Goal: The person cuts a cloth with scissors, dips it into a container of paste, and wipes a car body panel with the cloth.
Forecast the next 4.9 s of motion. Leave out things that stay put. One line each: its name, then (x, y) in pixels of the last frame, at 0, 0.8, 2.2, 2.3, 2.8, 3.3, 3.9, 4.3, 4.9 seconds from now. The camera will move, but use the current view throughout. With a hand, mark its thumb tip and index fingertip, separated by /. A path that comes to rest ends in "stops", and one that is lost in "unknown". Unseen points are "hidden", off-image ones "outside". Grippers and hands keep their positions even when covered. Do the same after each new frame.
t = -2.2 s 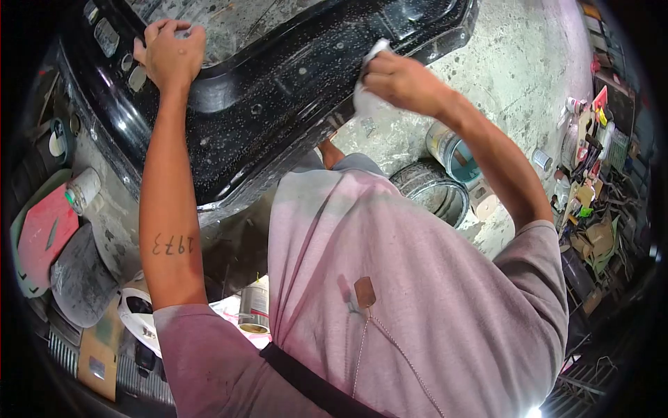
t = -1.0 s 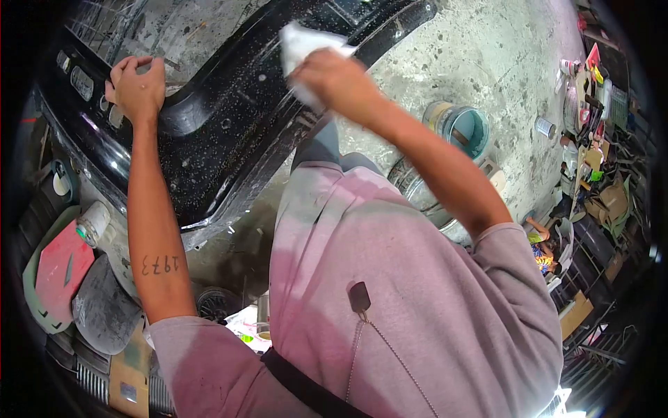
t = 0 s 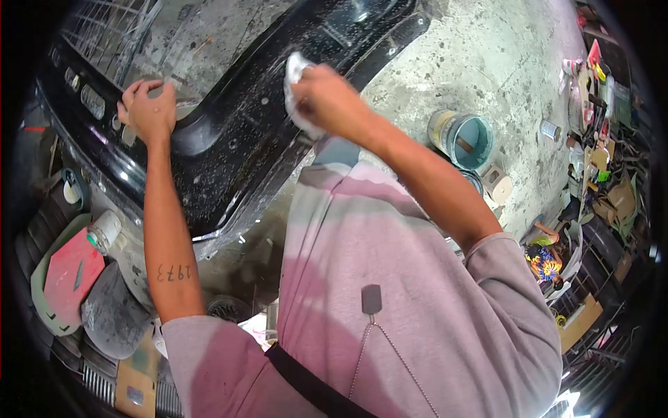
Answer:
white cloth: (297, 92) (358, 27) outside outside outside outside outside outside outside
right hand: (306, 103)/(302, 97) (337, 55)/(349, 25) outside outside outside outside outside outside outside

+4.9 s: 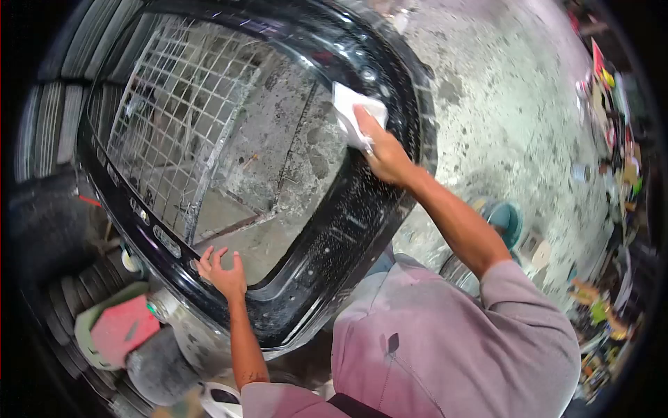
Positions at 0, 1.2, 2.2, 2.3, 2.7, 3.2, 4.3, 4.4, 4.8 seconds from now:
white cloth: (355, 113) (316, 57) (294, 33) (322, 45) (318, 36) (315, 22) (309, 1) (319, 8) (327, 3)
left hand: (234, 255)/(226, 251) (243, 261)/(215, 278) stops
right hand: (363, 132)/(353, 103) (342, 79)/(317, 52) (316, 52)/(300, 32) (335, 57)/(317, 36) (339, 50)/(320, 30) (334, 30)/(320, 23) (325, 13)/outside (337, 20)/(326, 5) (343, 19)/outside

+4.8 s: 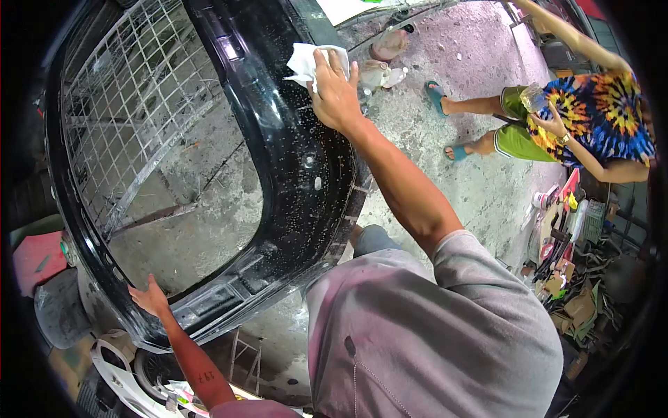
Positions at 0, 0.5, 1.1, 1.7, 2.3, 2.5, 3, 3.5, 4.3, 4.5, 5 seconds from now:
white cloth: (312, 64) (298, 47) (326, 235) (300, 255) (311, 191) (300, 268) (236, 414) (193, 414) (167, 415) outside (172, 416)
left hand: (148, 276)/(126, 283) (148, 275)/(126, 284) (147, 273)/(126, 282) (149, 276)/(127, 281) (293, 376)/(291, 378) (288, 368)/(290, 360) outside/(231, 412) outside/(187, 409) (169, 417)/(164, 410) outside/(167, 417) outside/(170, 417)
right hand: (317, 90)/(323, 58) (307, 66)/(311, 46) (323, 252)/(333, 233) (313, 273)/(311, 262) (322, 201)/(317, 184) (306, 264)/(298, 258) (234, 409)/(230, 402) (189, 412)/(187, 404) (167, 402)/(157, 391) outside/(162, 408) outside/(171, 412)

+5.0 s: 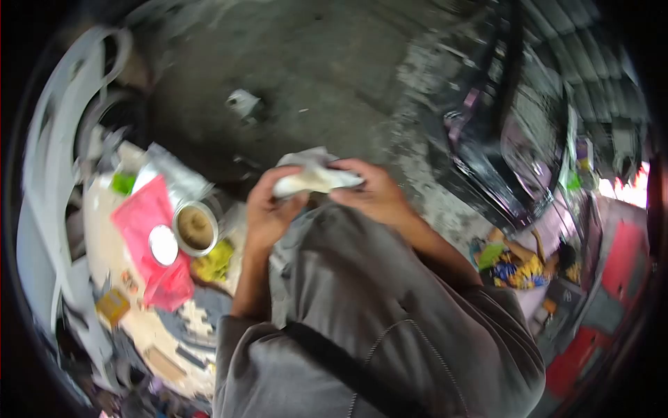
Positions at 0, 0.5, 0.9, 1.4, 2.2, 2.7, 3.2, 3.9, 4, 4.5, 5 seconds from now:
white cloth: (315, 178) (347, 204) (330, 196) (303, 200) (188, 240) (201, 230) (174, 224) (192, 240) (195, 246) (224, 181) (455, 169)
left hand: (306, 196)/(299, 171) (328, 207)/(325, 190) (315, 201)/(307, 185) (276, 208)/(282, 199) (261, 293)/(263, 290) (358, 310)/(360, 307) (298, 315)/(299, 312) (301, 314)/(303, 310) (308, 315)/(310, 312) (278, 291)/(281, 291) (261, 224)/(261, 221)
right hand: (335, 192)/(331, 171) (358, 207)/(358, 198) (345, 190)/(356, 172) (318, 190)/(303, 185) (191, 235)/(180, 238) (200, 227)/(202, 229) (177, 229)/(176, 222) (197, 242)/(196, 244) (194, 242)/(193, 246) (226, 179)/(219, 174) (449, 166)/(448, 163)

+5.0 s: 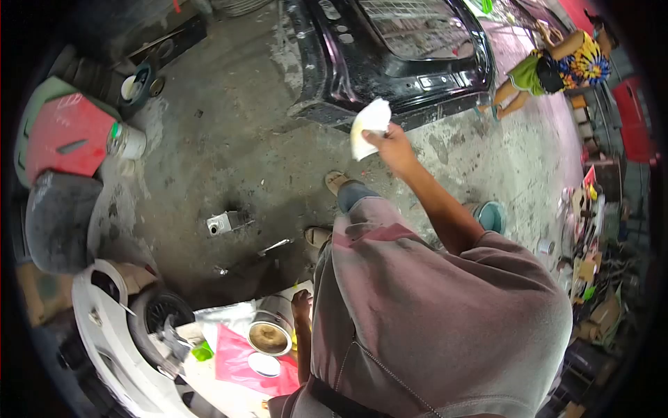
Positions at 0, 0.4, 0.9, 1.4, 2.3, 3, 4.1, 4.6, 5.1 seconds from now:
white cloth: (369, 129) (331, 84) (325, 106) (320, 108) (362, 100) (323, 51) (310, 19) (322, 60) (313, 32)
left hand: (307, 292)/(306, 290) (278, 263)/(279, 262) (277, 254)/(277, 255) (244, 202)/(246, 205) (199, 194)/(201, 198) (196, 125)/(199, 128) outside outside outside
right hand: (362, 134)/(361, 131) (342, 90)/(335, 83) (336, 111)/(325, 96) (333, 111)/(327, 97) (366, 103)/(368, 93) (331, 55)/(334, 47) (309, 23)/(317, 19) (321, 61)/(335, 56) (309, 35)/(324, 29)

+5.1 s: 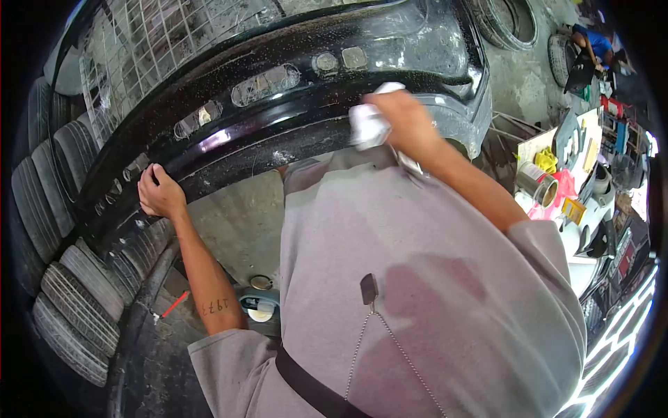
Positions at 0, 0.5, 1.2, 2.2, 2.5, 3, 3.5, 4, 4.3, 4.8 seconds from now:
white cloth: (371, 119) (329, 116) (462, 103) (349, 94) (389, 88) (371, 92) (423, 76) (409, 67) (395, 70) (428, 56)
right hand: (378, 126)/(367, 101) (353, 130)/(332, 103) (470, 117)/(464, 93) (362, 113)/(355, 101) (398, 112)/(388, 98) (392, 98)/(383, 90) (432, 90)/(425, 84) (418, 83)/(403, 67) (420, 81)/(408, 59) (432, 77)/(417, 55)

